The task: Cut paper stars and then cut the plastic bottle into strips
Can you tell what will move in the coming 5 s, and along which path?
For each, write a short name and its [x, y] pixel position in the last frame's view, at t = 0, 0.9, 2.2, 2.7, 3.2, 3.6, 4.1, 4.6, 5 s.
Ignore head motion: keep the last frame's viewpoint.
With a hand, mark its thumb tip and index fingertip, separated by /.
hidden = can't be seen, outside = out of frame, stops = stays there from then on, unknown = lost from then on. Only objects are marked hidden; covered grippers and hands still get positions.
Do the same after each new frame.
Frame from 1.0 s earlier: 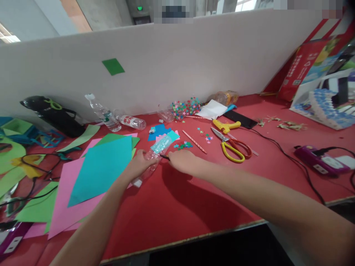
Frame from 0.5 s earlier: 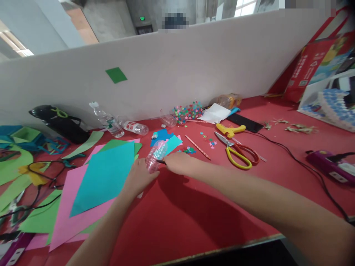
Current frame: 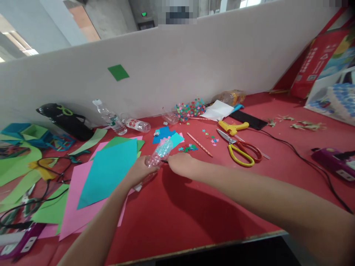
clear bottle top with white cap: [145, 177] [149, 177] [172, 169] [177, 172] [178, 158] [197, 144] [199, 140] [193, 146] [193, 143]
clear ribbed bottle bottom: [162, 151] [160, 151] [142, 143] [142, 143] [142, 143] [149, 146] [145, 170] [139, 228] hidden
yellow utility knife: [166, 163] hidden [195, 129] [198, 130] stops
left hand: [158, 166]/[155, 163] [163, 164]/[156, 162] [170, 154]/[175, 153] [174, 156]/[179, 156] [168, 157]/[168, 147] [150, 158]/[158, 142] [143, 167]/[137, 150] unknown

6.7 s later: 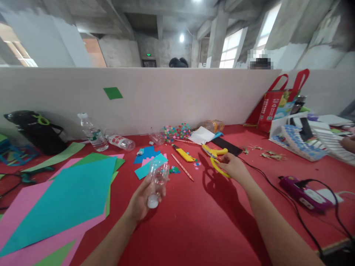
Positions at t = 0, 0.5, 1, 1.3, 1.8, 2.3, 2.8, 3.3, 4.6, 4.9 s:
clear bottle top with white cap: [157, 183] [162, 181] [159, 181] [158, 180] [157, 181] [154, 181] [156, 182] [156, 173] [156, 180] [153, 181]
scissors with yellow and red handles: [217, 162] [199, 167] [199, 182] [197, 186] stops
left hand: [154, 180]/[162, 175] [167, 192]/[163, 170] unknown
right hand: [216, 162]/[218, 161] [196, 170]/[200, 165] [194, 190]/[202, 185] [192, 190]/[202, 189] [193, 193]/[203, 191] [193, 191]/[201, 192] [192, 196]/[200, 193] [190, 193]/[200, 196] [192, 194]/[200, 190] [194, 192]/[201, 188]

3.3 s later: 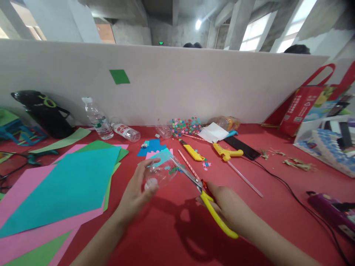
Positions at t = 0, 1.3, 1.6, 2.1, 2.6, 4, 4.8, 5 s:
clear bottle top with white cap: [160, 171] [160, 179] [157, 180] [158, 185] [159, 176] [159, 180] stops
left hand: [162, 182]/[157, 161] [165, 191]/[162, 165] [163, 195]/[163, 167] [160, 205]/[167, 171] [165, 188]/[159, 161] [162, 199]/[162, 165] [160, 190]/[160, 161] [160, 189]/[160, 162]
right hand: [197, 197]/[209, 201] [199, 197]/[208, 193] [201, 195]/[210, 191] [203, 197]/[211, 194] [199, 195]/[209, 197] [207, 196]/[211, 193] [198, 197]/[209, 193] [200, 197]/[208, 192]

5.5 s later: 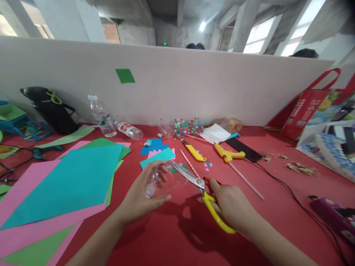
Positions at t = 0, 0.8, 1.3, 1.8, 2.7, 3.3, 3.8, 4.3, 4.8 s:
clear bottle top with white cap: [161, 180] [157, 184] [155, 177] [159, 180] [157, 181] [157, 180] [157, 180] [157, 184] [157, 191]
left hand: [171, 193]/[166, 164] [165, 200]/[168, 170] [160, 181]/[160, 158] [170, 190]/[164, 163] [161, 197]/[166, 167] [162, 192]/[165, 167] [160, 190]/[164, 167] [154, 197]/[168, 174] [150, 201]/[169, 179]

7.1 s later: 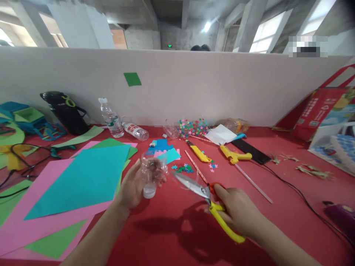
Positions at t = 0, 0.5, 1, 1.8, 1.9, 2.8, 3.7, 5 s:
clear bottle top with white cap: [153, 174] [157, 167] [167, 167] [169, 169] [170, 168] [173, 172] [174, 174] [170, 176]
scissors with yellow and red handles: [213, 202] [218, 191] [223, 183] [216, 185] [215, 186] [212, 186] [212, 186] [220, 185]
left hand: [143, 159]/[159, 160] [151, 159]/[159, 156] [174, 166]/[170, 153] [179, 179]/[163, 154] [177, 180]/[164, 154] [176, 181]/[169, 158] [175, 184]/[169, 161] [171, 169]/[174, 165]
right hand: [205, 208]/[215, 205] [211, 190]/[220, 192] [212, 184]/[223, 191] [208, 189]/[219, 191] [207, 189]/[216, 188] [211, 190]/[217, 188] [212, 190]/[217, 186] [207, 196]/[221, 191]

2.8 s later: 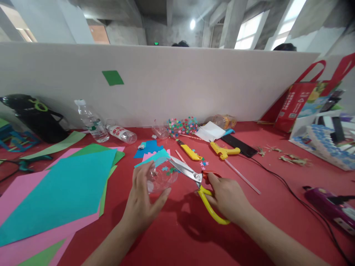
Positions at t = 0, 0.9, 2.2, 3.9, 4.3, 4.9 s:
clear bottle top with white cap: [161, 176] [162, 177] [157, 181] [150, 173] [154, 169] [159, 176]
left hand: [165, 185]/[155, 162] [164, 188]/[156, 164] [157, 174]/[162, 168] [161, 181]/[152, 163] [161, 183]/[147, 161] [162, 182]/[153, 164]
right hand: [202, 189]/[208, 187] [204, 189]/[208, 184] [198, 196]/[211, 189] [198, 191]/[209, 190] [196, 188]/[209, 190] [200, 190]/[205, 188]

